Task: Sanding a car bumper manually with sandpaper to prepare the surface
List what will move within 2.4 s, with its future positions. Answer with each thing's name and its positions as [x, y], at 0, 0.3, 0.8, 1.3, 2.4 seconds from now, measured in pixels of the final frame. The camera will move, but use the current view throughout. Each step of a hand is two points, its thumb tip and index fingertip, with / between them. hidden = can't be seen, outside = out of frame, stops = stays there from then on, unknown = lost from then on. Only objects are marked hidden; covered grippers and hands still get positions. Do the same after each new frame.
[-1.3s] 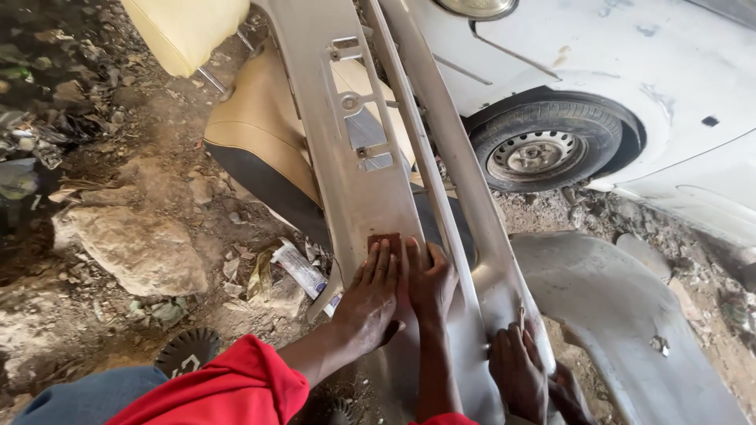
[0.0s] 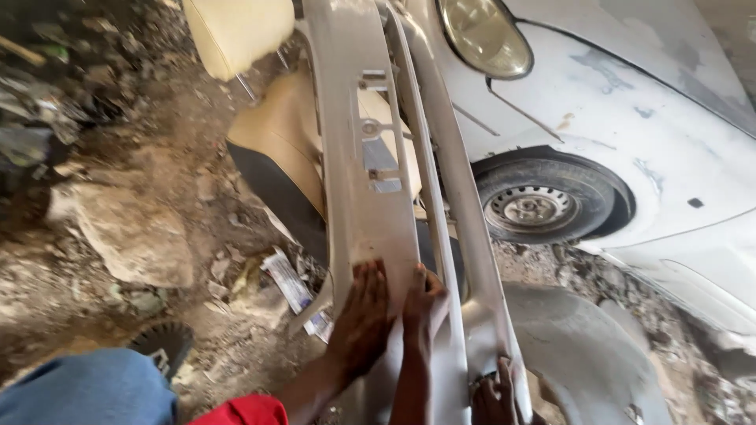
left hand: [391, 303]/[381, 266] [394, 318]/[383, 277] [375, 305]/[380, 267] [384, 313]/[385, 277] [383, 311]/[384, 270]

